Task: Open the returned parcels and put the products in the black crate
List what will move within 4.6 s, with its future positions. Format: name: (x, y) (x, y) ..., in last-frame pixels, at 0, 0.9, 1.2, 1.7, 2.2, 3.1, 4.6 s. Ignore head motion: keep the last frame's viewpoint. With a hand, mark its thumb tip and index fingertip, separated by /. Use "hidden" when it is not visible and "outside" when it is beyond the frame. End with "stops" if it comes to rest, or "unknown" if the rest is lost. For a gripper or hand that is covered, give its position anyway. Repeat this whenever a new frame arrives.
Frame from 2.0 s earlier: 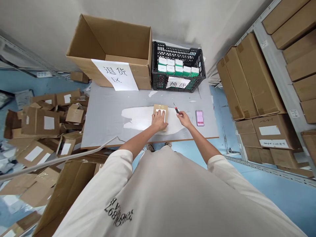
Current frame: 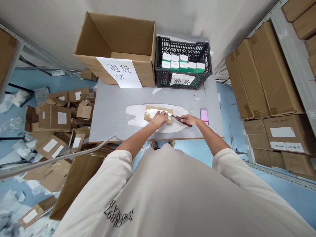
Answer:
red and black utility knife: (182, 120) (181, 124) (184, 124) (183, 122) (180, 120) (180, 120) (192, 116)
left hand: (162, 121)/(167, 116) (163, 122)/(169, 118) (164, 122)/(169, 115) (169, 122)/(170, 116) (168, 122)/(171, 115) (166, 114)/(167, 109) (150, 121)/(149, 114)
right hand: (179, 122)/(180, 122) (176, 124)/(179, 124) (179, 123)/(183, 124) (180, 122)/(182, 123) (178, 121)/(180, 122) (180, 122)/(178, 118) (191, 119)/(192, 117)

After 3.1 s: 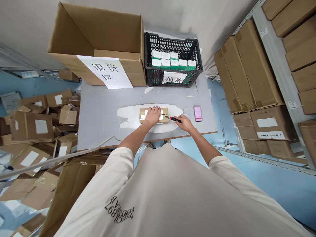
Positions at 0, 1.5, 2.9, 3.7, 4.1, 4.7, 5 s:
red and black utility knife: (174, 119) (186, 114) (185, 118) stops
left hand: (160, 114)/(161, 109) (144, 122)/(142, 115) (149, 130)/(151, 127) (148, 131)/(146, 110) stops
right hand: (175, 121)/(173, 117) (185, 117)/(186, 115) (163, 115)/(162, 108) (167, 115)/(165, 106) (172, 115)/(171, 109) (165, 119)/(165, 114) (166, 122)/(164, 114)

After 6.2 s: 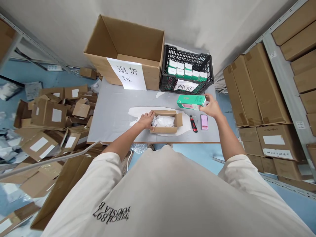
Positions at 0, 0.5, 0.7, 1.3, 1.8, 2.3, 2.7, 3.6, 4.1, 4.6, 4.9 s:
small cardboard parcel with white label: (164, 122) (163, 121) (163, 120) (164, 120) (164, 116) (133, 104) (127, 108) stops
green and white product box: (191, 101) (188, 112) (188, 112) (189, 113) (189, 113) (189, 113) (189, 113) (186, 118) (182, 123) (180, 115) (176, 113)
left hand: (153, 131)/(157, 112) (153, 130)/(153, 112) (150, 124)/(147, 110) (155, 131)/(156, 118) (150, 121)/(152, 119) (130, 118)/(128, 109) (135, 117)/(137, 109) (183, 115)/(182, 117) (179, 123)/(176, 119) (180, 117)/(174, 109) (173, 113)/(171, 108)
right hand: (197, 108)/(201, 96) (189, 114)/(189, 103) (189, 113)/(190, 105) (179, 127)/(175, 124) (173, 124)/(176, 118) (145, 112)/(144, 110) (154, 113)/(153, 109) (185, 122)/(186, 118) (184, 122)/(185, 122) (181, 114)/(183, 110) (176, 113)/(179, 110)

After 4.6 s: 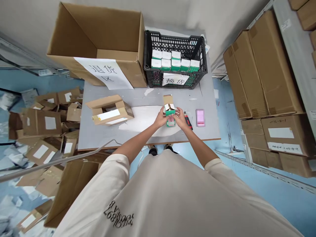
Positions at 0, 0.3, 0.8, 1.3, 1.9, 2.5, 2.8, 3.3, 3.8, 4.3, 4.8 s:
green and white product box: (170, 115) (164, 113) (161, 116) (160, 116) (158, 119) (159, 121) stops
pale blue bottle: hidden hidden hidden (161, 115) (161, 115) (160, 115) (163, 105) (163, 99) stops
left hand: (171, 116)/(165, 107) (163, 113)/(160, 107) (158, 113)/(158, 109) (154, 115)/(160, 109) (159, 121)/(161, 113) (158, 122)/(161, 114) (164, 117)/(162, 106) (165, 108)/(161, 97) (167, 110)/(163, 98) (165, 108)/(163, 96) (165, 108)/(164, 97)
right hand: (171, 114)/(175, 108) (165, 113)/(169, 108) (162, 119)/(163, 107) (168, 116)/(164, 109) (163, 117)/(162, 114) (164, 112)/(166, 107) (166, 99)/(171, 91) (168, 100)/(165, 96) (167, 101)/(168, 101) (167, 101)/(169, 98) (169, 103)/(171, 98)

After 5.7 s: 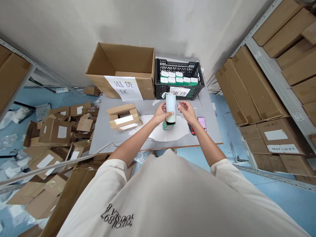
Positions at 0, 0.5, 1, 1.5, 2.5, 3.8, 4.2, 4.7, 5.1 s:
pale blue bottle: (171, 107) (175, 106) (176, 110) (171, 118) hidden hidden hidden hidden hidden
left hand: (175, 112)/(168, 103) (175, 115)/(172, 104) (165, 121)/(164, 116) (165, 121)/(165, 117) (165, 117)/(163, 113) (167, 123)/(168, 117) (167, 123)/(168, 117) (167, 123)/(169, 118) (161, 122)/(164, 119)
right hand: (177, 106)/(178, 103) (173, 106)/(178, 98) (180, 106)/(183, 103) (171, 120)/(173, 114) (175, 119)/(176, 115) (174, 122)/(172, 119) (174, 122)/(173, 120) (173, 125)/(173, 122) (169, 125)/(169, 121)

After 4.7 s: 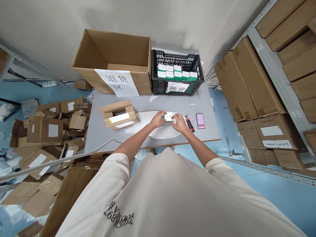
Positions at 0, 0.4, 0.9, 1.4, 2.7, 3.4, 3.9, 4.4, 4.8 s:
small cardboard parcel with white label: (119, 115) (119, 115) (119, 115) (119, 115) (119, 115) (129, 115) (126, 113) (81, 118) (95, 130)
green and white product box: (168, 118) (166, 118) (176, 106) (196, 58) (185, 70) hidden hidden hidden hidden
left hand: (165, 120)/(167, 115) (159, 120)/(162, 116) (157, 115)/(161, 113) (164, 105)/(167, 103) (163, 105)/(166, 103) (120, 125)/(122, 119) (108, 132)/(105, 126) (73, 152)/(59, 147) (67, 186)/(56, 182)
right hand: (172, 122)/(171, 119) (167, 123)/(167, 118) (179, 109)/(182, 104) (194, 61)/(201, 55) (180, 77)/(179, 75) (137, 117)/(136, 114) (124, 122)/(124, 117) (85, 140)/(78, 135) (81, 160)/(78, 160)

